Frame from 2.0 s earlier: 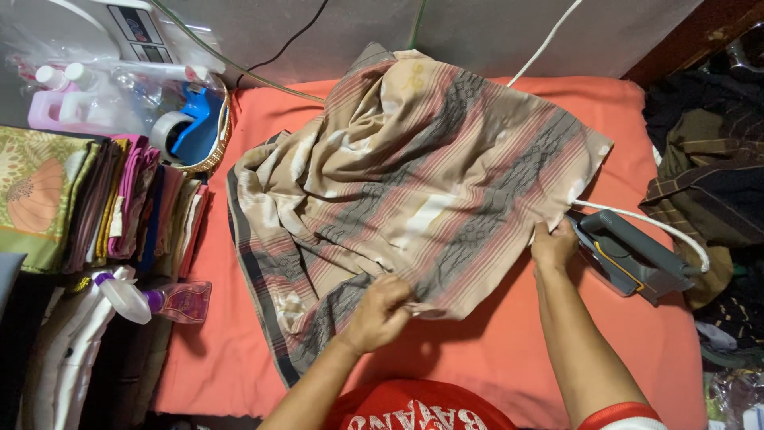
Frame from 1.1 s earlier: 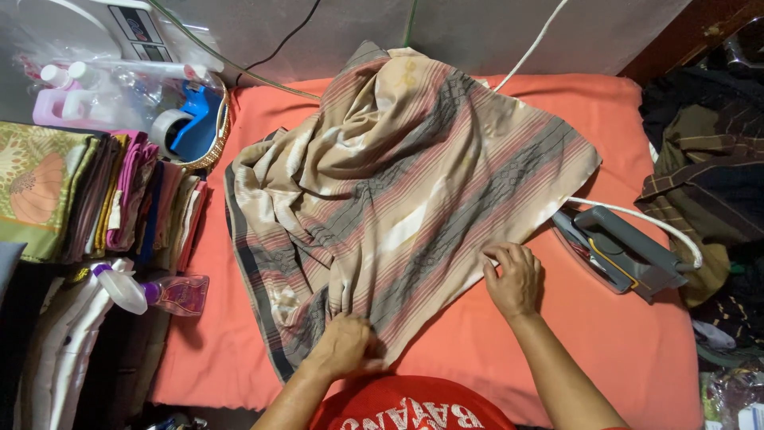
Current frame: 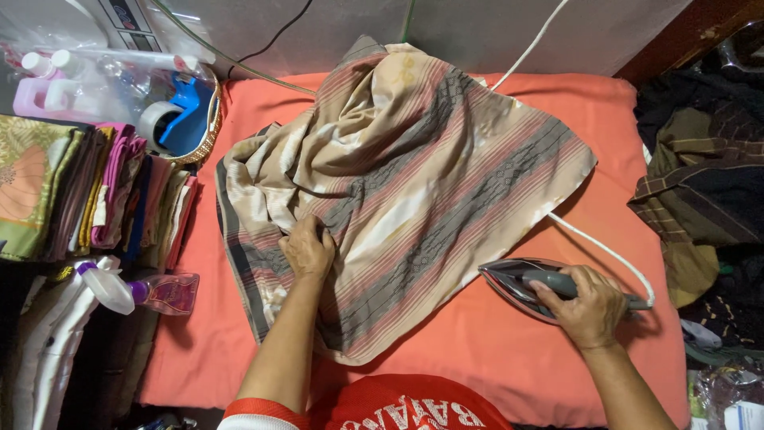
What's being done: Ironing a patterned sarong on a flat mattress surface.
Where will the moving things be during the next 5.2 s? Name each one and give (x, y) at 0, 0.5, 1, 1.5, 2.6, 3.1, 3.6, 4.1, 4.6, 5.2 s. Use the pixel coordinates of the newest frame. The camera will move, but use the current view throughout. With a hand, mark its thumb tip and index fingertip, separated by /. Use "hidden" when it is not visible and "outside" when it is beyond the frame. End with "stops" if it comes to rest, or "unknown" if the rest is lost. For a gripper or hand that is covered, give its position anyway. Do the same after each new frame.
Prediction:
beige striped patterned sarong: (384, 195) (380, 193) (378, 193) (372, 187) (363, 203) (359, 200) (359, 190) (350, 177) (366, 193) (358, 203)
grey electric iron: (553, 290) (518, 265) (472, 276) (455, 239) (416, 262) (404, 262) (404, 281) (384, 193) (483, 241) (452, 280)
left hand: (326, 232)/(319, 226) (325, 225)/(322, 213) (317, 193)/(314, 196) (397, 332)/(386, 309) (236, 333)/(229, 314) (282, 244)/(283, 229) (286, 185)/(281, 175) (293, 204)/(268, 171) (295, 259)/(292, 231) (329, 361)/(327, 356)
right hand: (532, 285)/(563, 278) (480, 266)/(508, 248) (434, 289)/(456, 272) (420, 236)/(451, 231) (380, 267)/(409, 255) (367, 263)/(393, 256) (364, 294)/(392, 280) (346, 192)/(375, 183) (447, 225)/(481, 226) (413, 281)/(438, 269)

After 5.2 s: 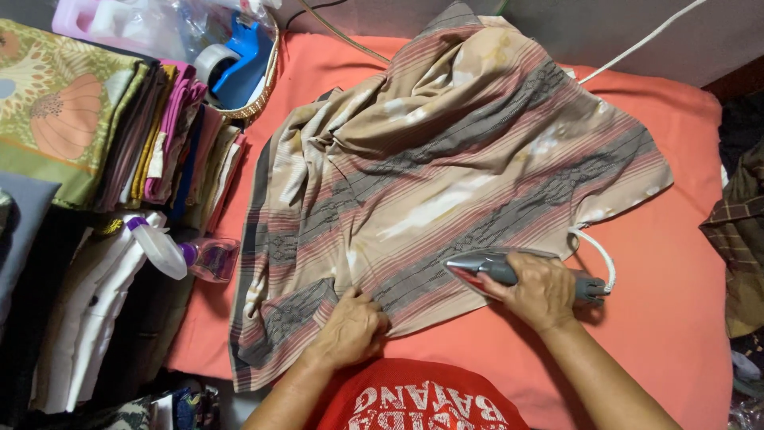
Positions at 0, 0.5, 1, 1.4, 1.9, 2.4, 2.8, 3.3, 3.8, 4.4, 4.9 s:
beige striped patterned sarong: (427, 179) (422, 172) (422, 156) (424, 158) (427, 166) (427, 171) (427, 171) (431, 170) (430, 169) (439, 167) (453, 165)
grey electric iron: (522, 277) (429, 269) (410, 199) (403, 185) (548, 231) (491, 277) (437, 260) (425, 232) (610, 285) (656, 287) (656, 287)
left hand: (379, 339)/(377, 335) (318, 241)/(313, 223) (251, 214)/(252, 191) (318, 217)/(308, 197) (318, 227)/(305, 195) (366, 276)/(348, 270) (351, 323)/(349, 311) (378, 320)/(368, 310) (379, 288)/(380, 280) (419, 251)/(416, 248) (392, 289)/(403, 259)
right hand: (482, 272)/(510, 263) (393, 277)/(415, 265) (380, 206)/(405, 200) (370, 191)/(396, 181) (521, 212)/(556, 217) (457, 279)/(490, 275) (398, 267)/(434, 259) (389, 232)/(415, 228) (579, 268)/(618, 270) (501, 298)/(532, 269) (646, 155)/(640, 146)

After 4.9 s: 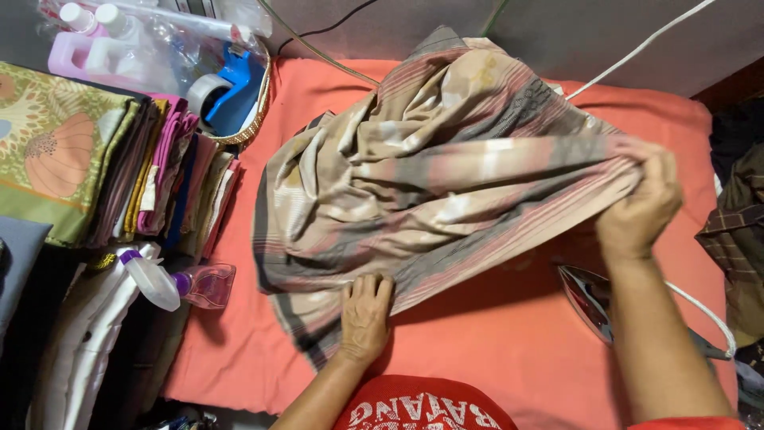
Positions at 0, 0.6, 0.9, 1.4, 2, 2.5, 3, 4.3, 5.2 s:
beige striped patterned sarong: (436, 185) (458, 179) (457, 181) (481, 187) (501, 186) (466, 202) (451, 205) (431, 165) (438, 173)
left hand: (383, 310)/(392, 280) (466, 345)/(467, 338) (370, 247)/(337, 216) (392, 289)/(406, 281) (381, 140)/(368, 120) (315, 210)/(317, 195) (260, 256)/(259, 246) (430, 333)/(440, 288) (447, 351)/(439, 300)
right hand: (624, 169)/(617, 161) (490, 277)/(486, 263) (442, 333)/(440, 319) (491, 321)/(491, 323) (524, 354)/(515, 353) (489, 253)/(488, 223) (460, 105)/(460, 81) (487, 263)/(491, 251) (549, 218)/(544, 205)

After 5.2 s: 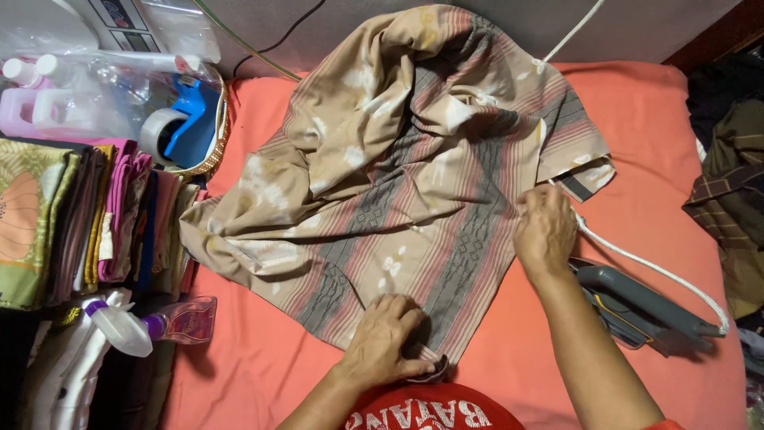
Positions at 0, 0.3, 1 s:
left hand: (430, 367)/(419, 315) (418, 337)/(414, 325) (380, 325)/(385, 313)
right hand: (529, 216)/(522, 203) (451, 355)/(442, 318) (445, 345)/(437, 325)

